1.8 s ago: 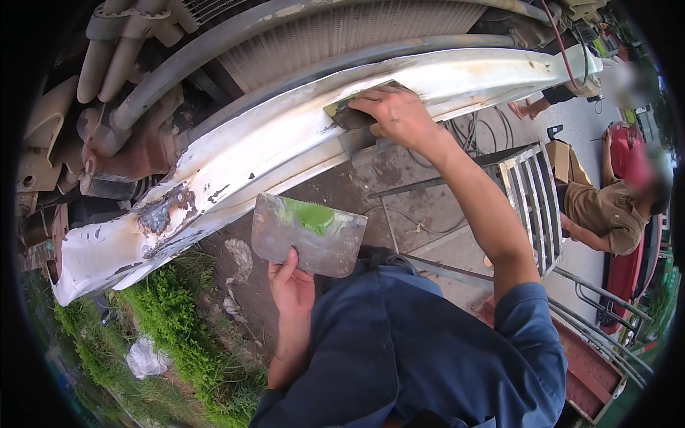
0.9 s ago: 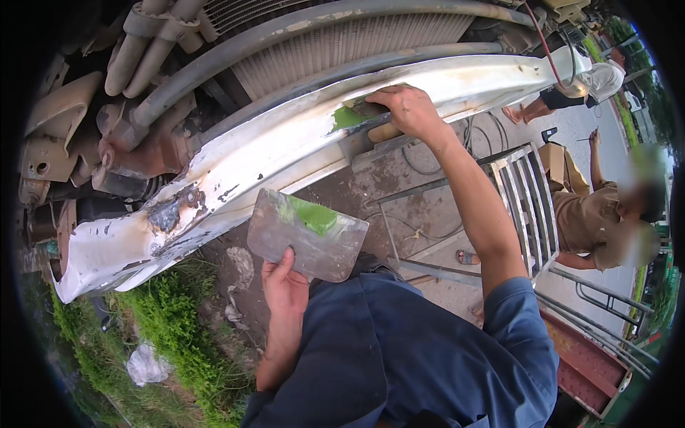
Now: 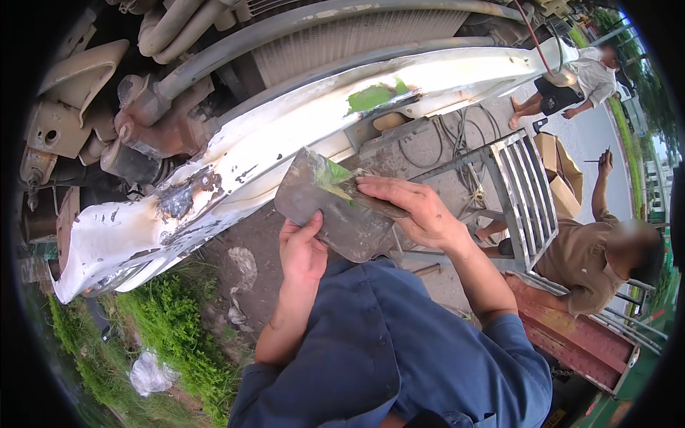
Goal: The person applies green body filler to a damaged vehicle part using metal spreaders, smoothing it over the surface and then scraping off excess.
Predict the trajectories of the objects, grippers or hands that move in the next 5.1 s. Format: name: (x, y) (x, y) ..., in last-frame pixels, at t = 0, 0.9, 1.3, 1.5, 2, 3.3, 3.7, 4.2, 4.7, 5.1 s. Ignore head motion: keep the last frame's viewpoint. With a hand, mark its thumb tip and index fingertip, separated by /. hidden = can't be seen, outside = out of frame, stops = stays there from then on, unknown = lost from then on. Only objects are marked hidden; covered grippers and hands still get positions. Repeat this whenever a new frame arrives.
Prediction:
wide metal spreader with green filler: (330, 208) (346, 215) (322, 213) (320, 217) (314, 221) (311, 230) (262, 271) (287, 273) (297, 271) (304, 270)
smaller metal spreader with yellow-stained corner: (375, 199) (396, 186) (431, 135) (416, 93) (387, 105) (381, 116) (391, 145) (384, 124) (374, 134) (394, 118)
left hand: (318, 213)/(312, 197) (340, 240)/(335, 224) (325, 238)/(324, 226) (308, 234)/(302, 222) (300, 239)/(291, 222) (295, 247)/(286, 226) (248, 284)/(242, 264) (271, 285)/(264, 264) unknown
right hand: (387, 213)/(370, 185) (410, 175)/(392, 169) (440, 140)/(435, 123) (431, 97)/(416, 85) (409, 105)/(389, 97) (394, 116)/(376, 109) (410, 168)/(391, 154) (389, 137)/(378, 122) (375, 146)/(367, 133) (397, 130)/(388, 117)

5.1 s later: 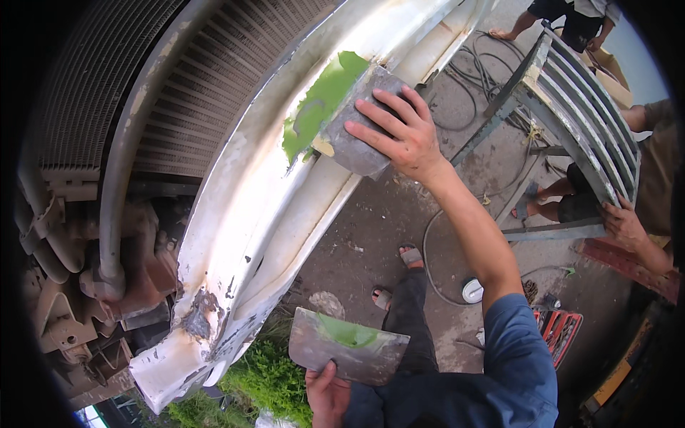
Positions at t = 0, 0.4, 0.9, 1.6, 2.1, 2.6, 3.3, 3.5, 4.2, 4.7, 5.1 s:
wide metal spreader with green filler: (348, 348) (349, 345) (350, 341) (343, 343) (342, 349) (342, 348) (352, 342) (352, 342) (356, 337) (356, 332) (353, 328)
smaller metal spreader with yellow-stained corner: (365, 122) (378, 142) (375, 121) (377, 114) (381, 100) (378, 101) (362, 90) (330, 97) (356, 111) (368, 124) (361, 127)
left hand: (332, 364)/(321, 343) (333, 362)/(324, 340) (333, 359)/(325, 336) (325, 361)/(317, 338) (325, 367)/(317, 345) (326, 368)/(316, 344) (334, 362)/(325, 337) (336, 362)/(326, 336) (338, 358)/(329, 335) (337, 351)/(328, 326) (334, 346)/(324, 321)
right hand: (380, 134)/(355, 126) (391, 155)/(369, 145) (393, 136)/(365, 126) (398, 126)/(369, 117) (404, 107)/(377, 99) (397, 115)/(368, 105) (392, 90)/(364, 83) (347, 75)/(327, 79) (388, 108)/(346, 107) (387, 137)/(352, 132) (364, 143)/(345, 137)

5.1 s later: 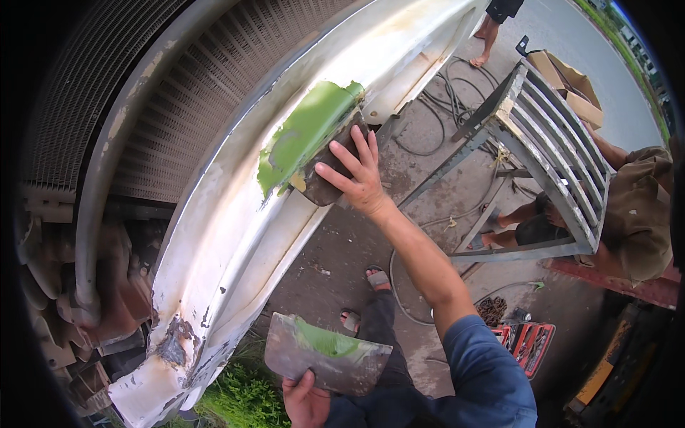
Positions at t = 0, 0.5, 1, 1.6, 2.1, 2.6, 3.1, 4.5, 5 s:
wide metal spreader with green filler: (326, 354) (328, 360) (333, 360) (340, 358) (337, 378) (324, 370) (320, 407) outside outside
smaller metal spreader with yellow-stained corner: (333, 158) (366, 172) (354, 85) (384, 113) (376, 82) (365, 94) (416, 385) outside outside
left hand: (309, 373)/(298, 349) (310, 381)/(300, 355) (316, 382)/(305, 358) (323, 378)/(313, 354) (319, 394)/(309, 372) (309, 391)/(299, 370) (303, 418)/(293, 397) outside outside
right hand: (335, 174)/(316, 169) (376, 184)/(355, 170) (390, 78)/(351, 74) (408, 116)/(387, 108) (408, 76)/(381, 74) (400, 83)/(380, 87) (443, 407)/(442, 368) outside outside

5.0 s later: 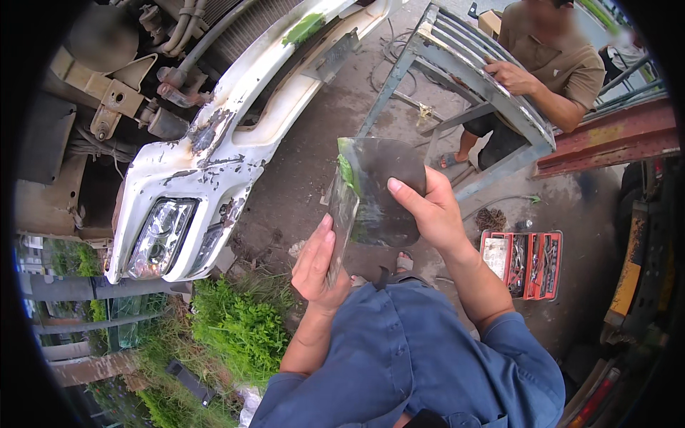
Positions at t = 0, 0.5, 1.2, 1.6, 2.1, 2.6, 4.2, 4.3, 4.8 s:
wide metal spreader with green filler: (342, 219) (326, 293) (417, 364) (489, 341) (484, 318) (545, 243) (507, 25) (507, 25) (495, 30)
smaller metal spreader with yellow-stained corner: (385, 192) (368, 246) (579, 310) (571, 303) (591, 273) (602, 251) (480, 5) (476, 5) (428, 8)
left hand: (337, 242)/(330, 228) (320, 313)/(321, 309) (405, 385)/(383, 363) (477, 361)/(471, 333) (477, 334)/(463, 312) (535, 248)/(542, 240) (514, 31)/(505, 27) (515, 31)/(506, 28) (505, 34)/(497, 34)
right hand: (394, 183)/(382, 173) (383, 233)/(371, 220) (588, 315)/(585, 297) (579, 309)/(577, 290) (599, 279)/(597, 261) (609, 256)/(607, 241) outside/(475, 0) outside/(471, 1) (432, 4)/(420, 2)

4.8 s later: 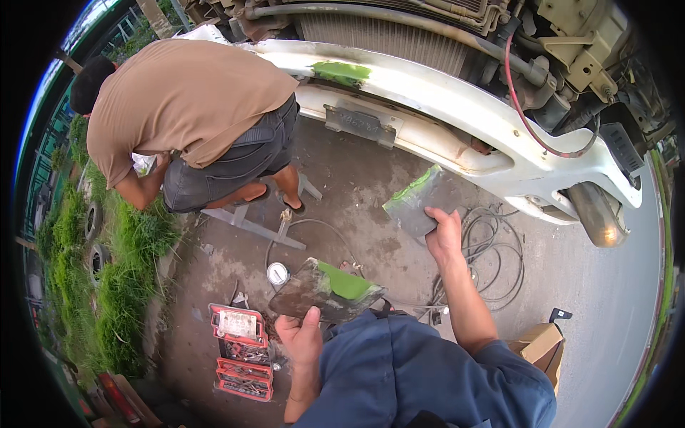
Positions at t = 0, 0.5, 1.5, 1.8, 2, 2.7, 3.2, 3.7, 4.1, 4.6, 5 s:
wide metal spreader with green filler: (325, 292) (330, 164) (266, 136) (241, 145) (242, 139) (291, 123) (299, 108) (298, 115) (295, 103) (297, 110) (302, 108)
smaller metal spreader with yellow-stained corner: (420, 202) (379, 115) (333, 129) (326, 121) (332, 109) (325, 93) (327, 91) (326, 96) (323, 85) (323, 93) (330, 89)
left hand: (316, 308)/(307, 290) (307, 167)/(317, 155) (254, 128)/(267, 125) (237, 131)/(243, 133) (238, 131)/(240, 129) (287, 104)/(290, 111) (294, 100)/(297, 105) (291, 105)/(296, 109) (290, 93)/(294, 99) (289, 101)/(296, 106) (297, 99)/(302, 104)
right hand: (429, 207)/(434, 189) (384, 131)/(381, 113) (337, 132)/(344, 128) (326, 123)/(332, 122) (326, 113)/(336, 108) (300, 106)/(309, 89) (312, 105)/(311, 86) (313, 107)/(310, 90) (312, 96)/(311, 81) (313, 105)/(310, 86) (321, 101)/(317, 83)

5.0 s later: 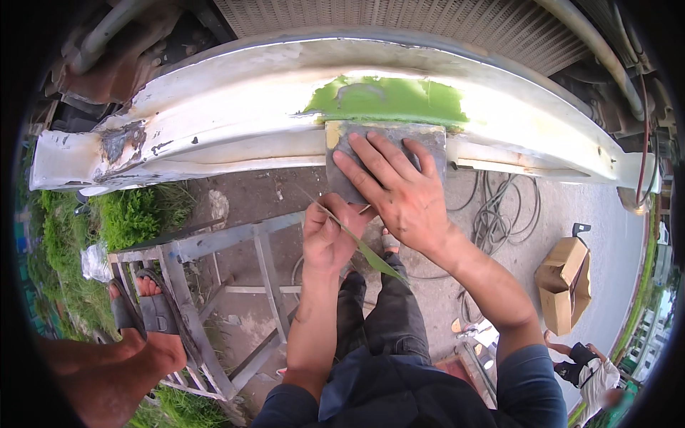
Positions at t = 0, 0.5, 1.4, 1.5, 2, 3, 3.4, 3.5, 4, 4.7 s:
wide metal spreader with green filler: (356, 240) (360, 241) (358, 233) (365, 230) (364, 223) (350, 206) (347, 215) (346, 227) (351, 215) (363, 230)
smaller metal spreader with yellow-stained corner: (385, 162) (383, 167) (386, 160) (383, 161) (379, 164) (367, 149) (361, 162) (367, 161) (366, 153) (382, 155)
left hand: (327, 221)/(340, 220) (329, 224)/(343, 222) (329, 220)/(338, 220) (332, 212)/(342, 213) (333, 204)/(342, 206) (318, 197)/(326, 196) (317, 198)/(324, 198) (318, 213)/(327, 205) (319, 200)/(329, 198) (327, 215)/(339, 202)
right hand: (373, 191)/(345, 154) (367, 199)/(344, 162) (366, 198)/(350, 154) (364, 195)/(348, 156) (363, 195)/(344, 166) (345, 180)/(331, 151) (340, 189)/(329, 162) (342, 192)/(330, 160) (342, 183)/(330, 151) (371, 195)/(349, 151)

